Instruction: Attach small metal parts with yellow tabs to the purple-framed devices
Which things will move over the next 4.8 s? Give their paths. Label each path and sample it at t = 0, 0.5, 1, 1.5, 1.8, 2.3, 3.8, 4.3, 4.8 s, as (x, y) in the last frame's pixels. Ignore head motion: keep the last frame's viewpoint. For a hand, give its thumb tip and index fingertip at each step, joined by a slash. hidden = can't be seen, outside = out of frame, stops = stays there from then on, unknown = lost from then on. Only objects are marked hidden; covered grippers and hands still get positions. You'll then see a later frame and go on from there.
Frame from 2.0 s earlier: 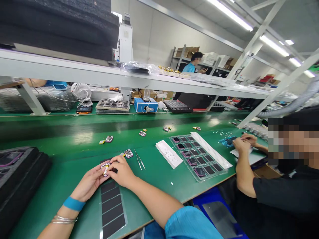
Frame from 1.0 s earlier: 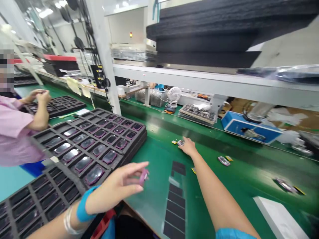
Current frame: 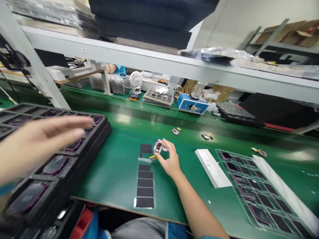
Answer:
purple-framed device with yellow tab: (158, 147) (150, 153) (149, 153) (148, 152) (148, 150) (149, 152) (151, 157) (145, 152) (140, 146)
left hand: (90, 149)/(93, 136) (152, 155)/(155, 146) (152, 159)/(152, 147) (151, 156)/(152, 147) (149, 151)/(149, 144) (151, 155)/(152, 146) (153, 156)/(153, 150) (147, 150)/(147, 147) (141, 144)/(140, 141)
right hand: (157, 152)/(163, 139) (155, 157)/(153, 150) (152, 156)/(152, 157) (152, 157)/(152, 158) (202, 147)/(200, 148) (161, 152)/(160, 151) (157, 152)/(156, 148) (151, 147)/(149, 141) (143, 155)/(141, 155)

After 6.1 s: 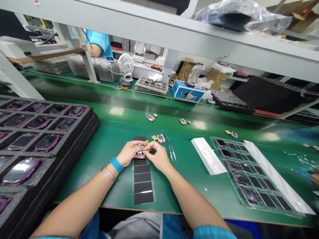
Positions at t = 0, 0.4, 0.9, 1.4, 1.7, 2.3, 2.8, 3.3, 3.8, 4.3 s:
purple-framed device with yellow tab: (141, 151) (142, 151) (142, 148) (142, 149) (124, 173) hidden hidden hidden hidden hidden
purple-framed device with yellow tab: (151, 118) (151, 118) (151, 118) (151, 118) (151, 118) (151, 118) (151, 118) (135, 113) (149, 152) (154, 152)
left hand: (147, 148)/(147, 143) (146, 149)/(148, 144) (144, 147)/(146, 142) (148, 149)/(149, 143) (126, 171)/(132, 158) unknown
right hand: (144, 151)/(146, 151) (147, 145)/(147, 143) (146, 148)/(142, 149) (143, 152)/(145, 138) (139, 158)/(138, 144) (137, 156)/(135, 151) (137, 141)/(135, 141) (137, 119)/(138, 111) (147, 150)/(149, 145) (146, 152)/(146, 152)

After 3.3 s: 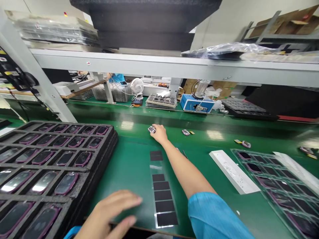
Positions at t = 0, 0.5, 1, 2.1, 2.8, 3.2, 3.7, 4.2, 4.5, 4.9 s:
purple-framed device with yellow tab: (152, 129) (166, 159) (162, 163) (163, 164) (162, 163) (160, 160) (161, 162) (165, 173) (164, 172) (160, 170)
left hand: (135, 205)/(141, 189) (168, 166)/(168, 152) (165, 170)/(165, 157) (165, 167)/(164, 155) (165, 170)/(164, 156) (162, 163)/(161, 153) (161, 162)/(162, 156) (167, 172)/(168, 165) (169, 169)/(167, 165) (169, 169)/(164, 165)
right hand: (152, 134)/(152, 127) (167, 165)/(168, 160) (166, 167)/(165, 167) (217, 150)/(214, 150) (167, 164)/(166, 165) (164, 167)/(164, 161) (173, 172)/(170, 165) (169, 166)/(165, 161) (167, 164)/(163, 159) (164, 167)/(165, 162)

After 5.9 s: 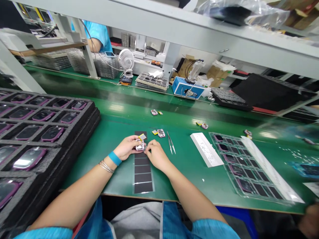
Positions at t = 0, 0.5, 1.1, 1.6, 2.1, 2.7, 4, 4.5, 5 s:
left hand: (144, 142)/(142, 140) (147, 143)/(144, 140) (149, 145)/(145, 143) (146, 144)/(146, 141) (144, 143)/(147, 138) (147, 144)/(148, 139) unknown
right hand: (146, 151)/(145, 153) (147, 147)/(151, 148) (144, 149)/(146, 147) (147, 140)/(147, 140) (146, 145)/(141, 146) (144, 148)/(145, 138) (140, 155)/(137, 146) stops

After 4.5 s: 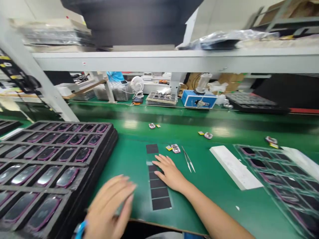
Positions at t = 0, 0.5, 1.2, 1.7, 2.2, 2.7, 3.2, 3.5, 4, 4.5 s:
purple-framed device with yellow tab: (152, 125) (153, 128) (153, 132) (160, 153) (161, 156) (162, 155) (162, 157) (163, 159) (163, 158) (161, 155)
right hand: (156, 173)/(151, 163) (155, 174)/(152, 163) (158, 168)/(155, 161) (167, 157)/(165, 154) (163, 160)/(163, 160) (174, 153)/(173, 155) (200, 146)/(198, 145) (167, 159)/(166, 159) (169, 158)/(167, 160) (165, 161)/(166, 156)

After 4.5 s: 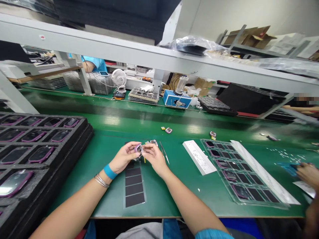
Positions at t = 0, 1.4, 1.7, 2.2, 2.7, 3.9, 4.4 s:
purple-framed device with yellow tab: (139, 149) (139, 160) (133, 156) (126, 158) (126, 158) (132, 158) (133, 159)
left hand: (140, 154)/(140, 144) (142, 160)/(143, 156) (138, 153)/(137, 151) (132, 156)/(133, 153) (131, 156)/(132, 153) (139, 154)/(136, 152) (139, 157)/(140, 152)
right hand: (142, 155)/(144, 150) (145, 154)/(142, 150) (142, 152)/(141, 148) (133, 163)/(132, 163) (133, 162)/(134, 164) (136, 156)/(139, 149) (138, 152)/(137, 149)

